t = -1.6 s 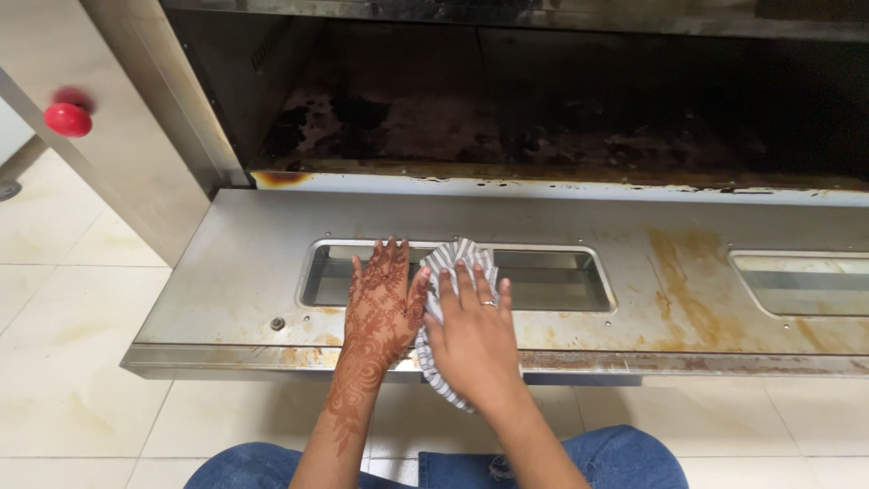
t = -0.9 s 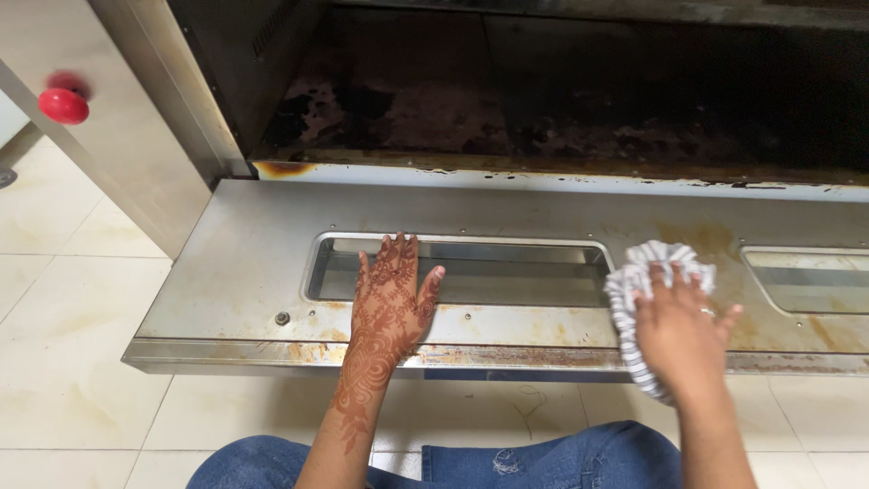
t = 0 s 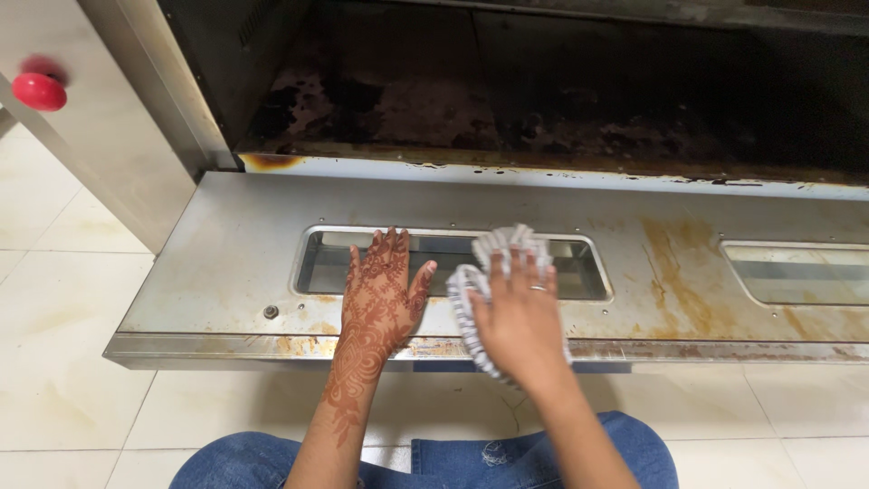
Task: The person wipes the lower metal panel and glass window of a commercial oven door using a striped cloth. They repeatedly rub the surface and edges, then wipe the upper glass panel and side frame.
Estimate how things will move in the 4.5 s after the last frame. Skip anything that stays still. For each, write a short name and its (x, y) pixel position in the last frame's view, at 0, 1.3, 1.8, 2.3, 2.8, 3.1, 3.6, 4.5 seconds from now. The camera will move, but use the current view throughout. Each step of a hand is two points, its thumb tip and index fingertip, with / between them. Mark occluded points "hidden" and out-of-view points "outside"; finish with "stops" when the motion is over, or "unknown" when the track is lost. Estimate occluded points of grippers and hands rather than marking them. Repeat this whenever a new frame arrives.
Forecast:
grey and white striped cloth: (500, 296) (659, 292) (679, 292) (594, 240) (672, 231) (692, 245) (703, 278) (669, 307)
right hand: (474, 292)/(501, 252) (640, 281)/(663, 247) (659, 282)/(686, 248) (579, 240)/(583, 202) (659, 219)/(678, 194) (679, 231)/(703, 210) (688, 263)/(717, 242) (649, 290)/(699, 272)

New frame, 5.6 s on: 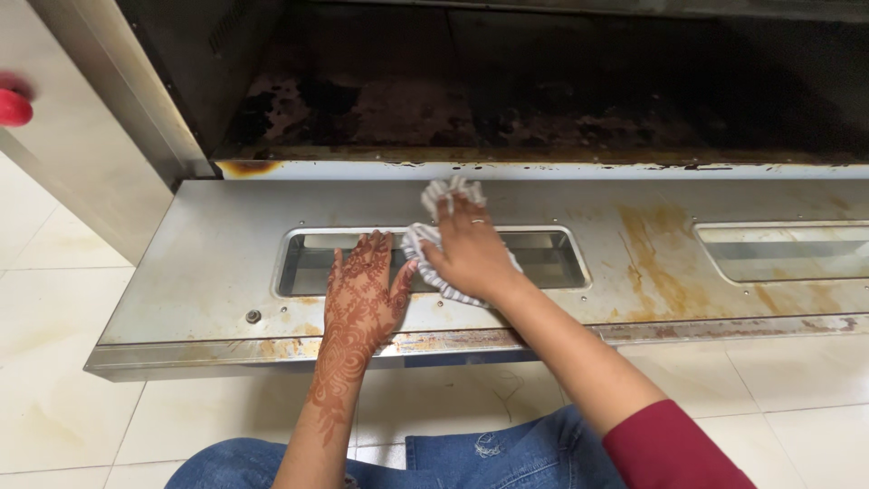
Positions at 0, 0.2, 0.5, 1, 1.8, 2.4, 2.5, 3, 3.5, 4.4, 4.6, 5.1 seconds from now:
grey and white striped cloth: (452, 244) (430, 247) (430, 248) (502, 225) (688, 241) (583, 271) (546, 272) (556, 241) (674, 258) (412, 285) (426, 290) (421, 281)
left hand: (413, 265)/(384, 232) (412, 266)/(383, 233) (409, 266)/(382, 233) (412, 266)/(381, 234) (412, 266)/(384, 232) (412, 268)/(382, 235) (412, 269)/(383, 235) (411, 268)/(382, 235) (412, 265)/(383, 233) (397, 254)/(361, 221) (402, 260)/(366, 216) (469, 280)/(442, 232)
right hand: (423, 240)/(443, 197) (410, 255)/(414, 211) (420, 257)/(417, 214) (489, 215)/(502, 181) (675, 230)/(699, 207) (564, 266)/(595, 224) (524, 269)/(552, 223) (543, 232)/(556, 198) (664, 245)/(692, 224) (388, 274)/(396, 224) (455, 254)/(474, 214) (486, 278)/(492, 249)

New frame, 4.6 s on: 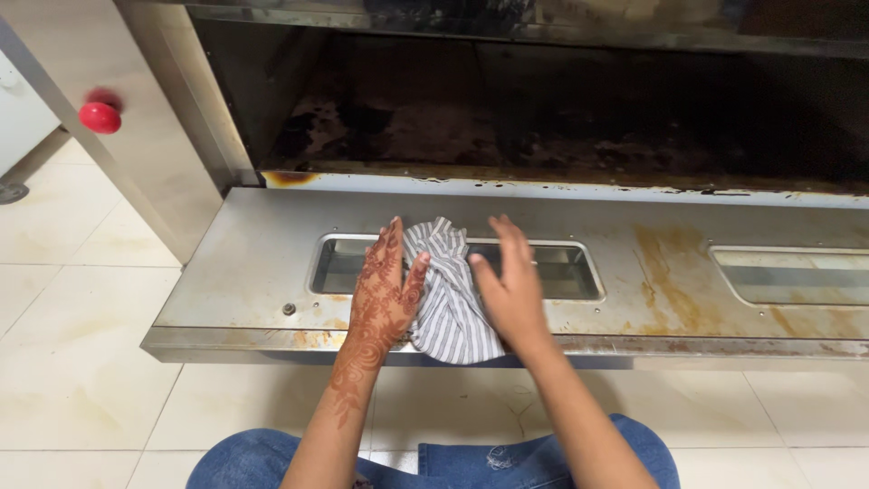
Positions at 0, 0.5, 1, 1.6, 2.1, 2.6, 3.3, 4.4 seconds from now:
grey and white striped cloth: (447, 291) (442, 283) (352, 257) (341, 269) (405, 285) (407, 272) stops
left hand: (426, 261)/(394, 220) (488, 285)/(464, 239) (376, 244)/(361, 214) (374, 266)/(345, 237) (431, 283)/(418, 241) (435, 273)/(412, 224) (438, 283)/(412, 229) (425, 281)/(412, 228)
right hand: (476, 258)/(495, 221) (505, 283)/(511, 256) stops

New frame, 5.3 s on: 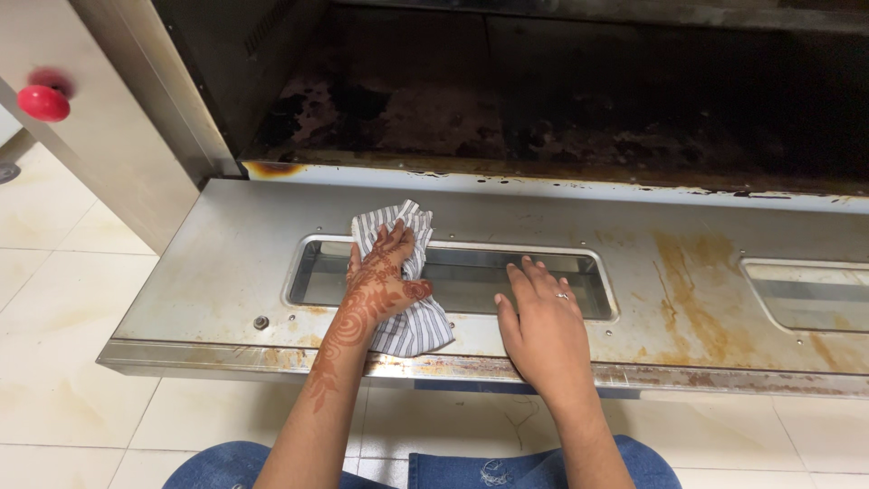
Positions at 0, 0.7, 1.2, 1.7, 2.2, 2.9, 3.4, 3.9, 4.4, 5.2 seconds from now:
grey and white striped cloth: (399, 280) (401, 280) (399, 279) (423, 274) (412, 250) (214, 254) (214, 332) (363, 338) (487, 311) (382, 311)
left hand: (432, 293)/(409, 227) (435, 293)/(411, 228) (412, 274)/(398, 221) (458, 282)/(426, 233) (413, 253)/(414, 208) (225, 255)/(211, 222) (236, 337)/(199, 292) (398, 369)/(366, 312) (527, 326)/(499, 271) (352, 274)/(336, 238)
right hand: (502, 298)/(514, 265) (502, 299)/(514, 266) (502, 299)/(514, 267) (502, 299)/(516, 265) (502, 298)/(516, 265) (505, 301)/(518, 269) (506, 300)/(519, 270) (507, 300)/(519, 268) (548, 291)/(547, 268) (363, 317)/(357, 273)

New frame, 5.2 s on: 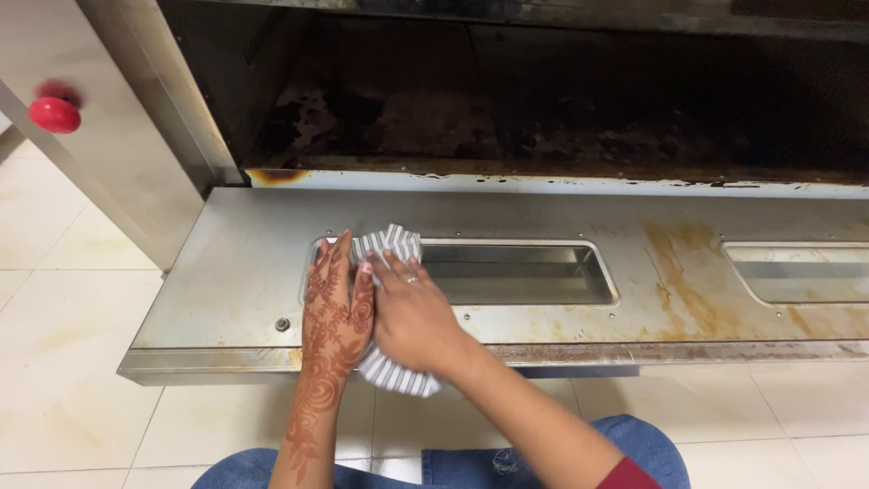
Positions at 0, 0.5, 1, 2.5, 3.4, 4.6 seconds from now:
grey and white striped cloth: (394, 307) (541, 260) (672, 244) (635, 296) (644, 235) (797, 299)
left hand: (365, 272)/(347, 238) (394, 284)/(359, 245) (393, 285)/(359, 246) (579, 309)/(543, 245) (669, 308)/(607, 244) (657, 324)/(606, 257)
right hand: (376, 313)/(367, 271) (526, 249)/(525, 217) (658, 228)/(671, 203) (623, 289)/(623, 252) (636, 229)/(629, 198) (776, 290)/(812, 276)

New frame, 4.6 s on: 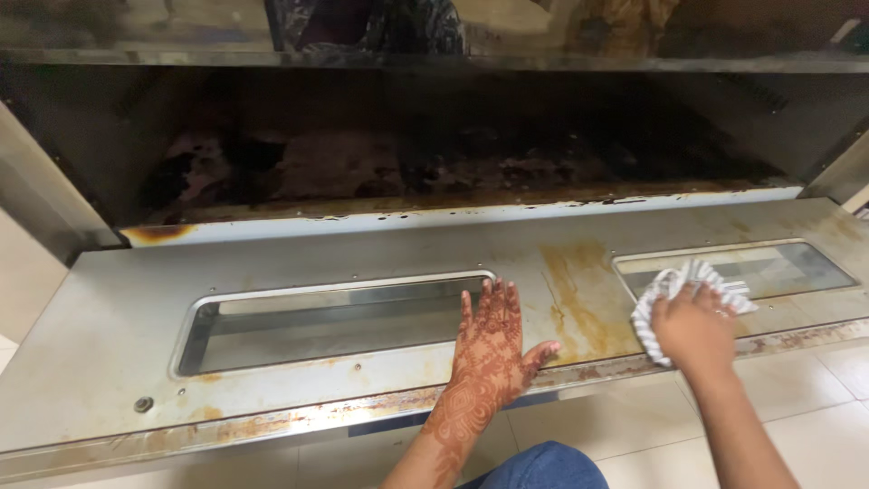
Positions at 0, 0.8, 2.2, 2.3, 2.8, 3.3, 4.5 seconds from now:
grey and white striped cloth: (683, 307) (470, 343) (337, 309) (338, 320) (536, 288) (543, 326) (343, 330)
left hand: (554, 348)/(506, 285) (356, 330)/(297, 285) (342, 320)/(285, 286) (342, 321)/(285, 286) (343, 320)/(282, 287) (347, 321)/(288, 286) (374, 335)/(377, 292)
right hand: (664, 300)/(693, 285) (455, 342)/(462, 298) (313, 329)/(309, 283) (324, 340)/(314, 296) (524, 287)/(534, 260) (522, 323)/(553, 291) (399, 329)/(402, 300)

